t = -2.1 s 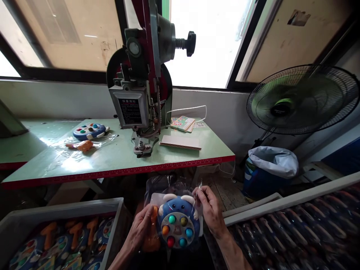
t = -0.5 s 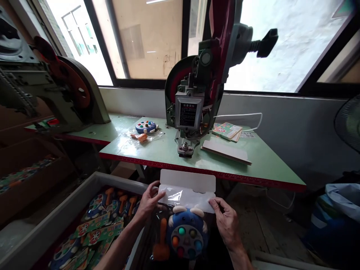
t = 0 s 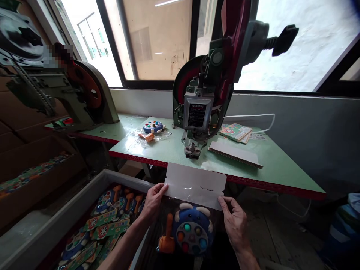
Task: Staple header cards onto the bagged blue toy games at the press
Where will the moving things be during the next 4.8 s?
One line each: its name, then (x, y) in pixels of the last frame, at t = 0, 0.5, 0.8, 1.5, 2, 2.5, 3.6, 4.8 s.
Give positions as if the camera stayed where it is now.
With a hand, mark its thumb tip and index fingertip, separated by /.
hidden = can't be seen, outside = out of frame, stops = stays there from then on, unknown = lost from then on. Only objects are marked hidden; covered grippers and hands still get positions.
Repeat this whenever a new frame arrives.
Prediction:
bagged blue toy game with orange hammer: (190, 231) (190, 232) (190, 233) (189, 231) (190, 230) (192, 218) (203, 173) (189, 170)
printed header card with white back: (195, 186) (193, 184) (192, 186) (191, 192) (192, 190) (194, 185) (210, 146) (189, 141)
left hand: (170, 185)/(171, 186) (170, 184)/(169, 187) (168, 186)/(170, 183) (163, 191)/(170, 189) (168, 192)/(171, 186) (170, 185)/(170, 186) (187, 140)/(183, 139) (173, 138)/(166, 138)
right hand: (220, 198)/(218, 202) (219, 196)/(221, 197) (219, 198)/(219, 184) (217, 202)/(215, 198) (217, 199)/(216, 195) (221, 194)/(222, 191) (229, 149)/(234, 149) (212, 144)/(217, 144)

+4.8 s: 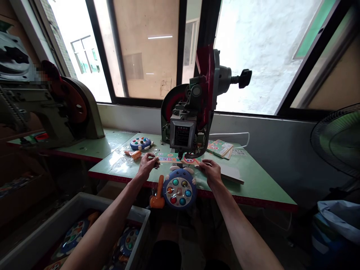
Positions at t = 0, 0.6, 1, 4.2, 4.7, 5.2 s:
bagged blue toy game with orange hammer: (177, 190) (169, 190) (161, 190) hidden hidden hidden
printed header card with white back: (177, 159) (175, 159) (167, 158) hidden hidden hidden
printed header card with white back: (231, 173) (231, 173) (231, 173) (239, 254) (257, 255) (273, 256)
left hand: (161, 157)/(154, 156) (160, 159)/(159, 163) (153, 160)/(151, 164) (195, 242)/(199, 248) unknown
right hand: (198, 162)/(203, 161) (189, 168)/(187, 171) (181, 168)/(179, 174) (252, 254)/(245, 247) unknown

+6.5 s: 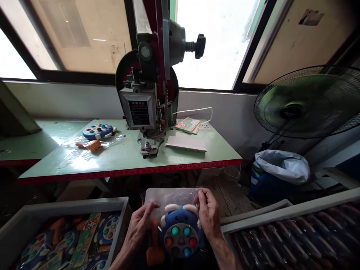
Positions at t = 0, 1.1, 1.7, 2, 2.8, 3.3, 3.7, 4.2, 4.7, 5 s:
bagged blue toy game with orange hammer: (177, 234) (157, 241) (153, 240) (152, 239) (152, 240) (154, 237) (154, 234) (156, 184) (161, 173) (161, 172)
printed header card with white back: (172, 200) (156, 192) (154, 188) (152, 188) (150, 199) (152, 196) (152, 194) (159, 156) (160, 142) (159, 140)
left hand: (153, 205)/(159, 209) (132, 202)/(131, 193) (124, 199)/(129, 196) (122, 199)/(127, 196) (120, 207)/(124, 206) (124, 209)/(128, 202) (124, 207)/(127, 202) (134, 160)/(132, 159) (139, 144)/(134, 143) (137, 143)/(132, 144)
right hand: (200, 190)/(196, 194) (180, 195)/(180, 200) (179, 191)/(183, 197) (178, 190)/(182, 186) (178, 196)/(177, 193) (179, 193)/(181, 190) (178, 191)/(181, 188) (180, 156)/(184, 155) (179, 142)/(184, 142) (178, 140)/(183, 140)

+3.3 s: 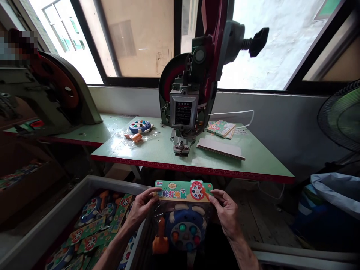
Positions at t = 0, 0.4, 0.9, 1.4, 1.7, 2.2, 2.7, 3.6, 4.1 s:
bagged blue toy game with orange hammer: (183, 229) (184, 227) (188, 180) (193, 171) (193, 170) (179, 168) (172, 167) (165, 209) hidden
printed header card with white back: (183, 191) (183, 189) (193, 154) (195, 140) (194, 138) (177, 137) (171, 136) (155, 171) hidden
left hand: (160, 195)/(162, 190) (160, 193)/(161, 190) (171, 154)/(169, 153) (175, 140)/(170, 139) (174, 139)/(169, 139) (161, 138)/(155, 139) (152, 139)/(146, 141) (140, 184)/(145, 183) unknown
right hand: (210, 195)/(211, 192) (210, 193)/(211, 191) (215, 158)/(219, 158) (215, 143)/(219, 143) (214, 141)/(219, 142) (200, 138)/(205, 140) (190, 148)/(189, 151) (179, 172)/(179, 176) (184, 213)/(184, 218)

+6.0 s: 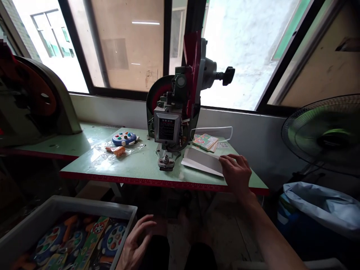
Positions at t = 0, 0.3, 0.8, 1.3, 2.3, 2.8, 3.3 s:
printed header card with white back: (204, 160) (194, 240) hidden hidden (183, 220) (178, 223) (171, 218)
bagged blue toy game with orange hammer: hidden hidden outside outside (201, 255) (189, 267) outside
left hand: (154, 230)/(156, 227) (173, 229)/(176, 231) unknown
right hand: (223, 162)/(217, 160) (216, 228)/(212, 229) outside outside (241, 236)/(241, 229) (220, 224)/(217, 234) (203, 220)/(200, 228)

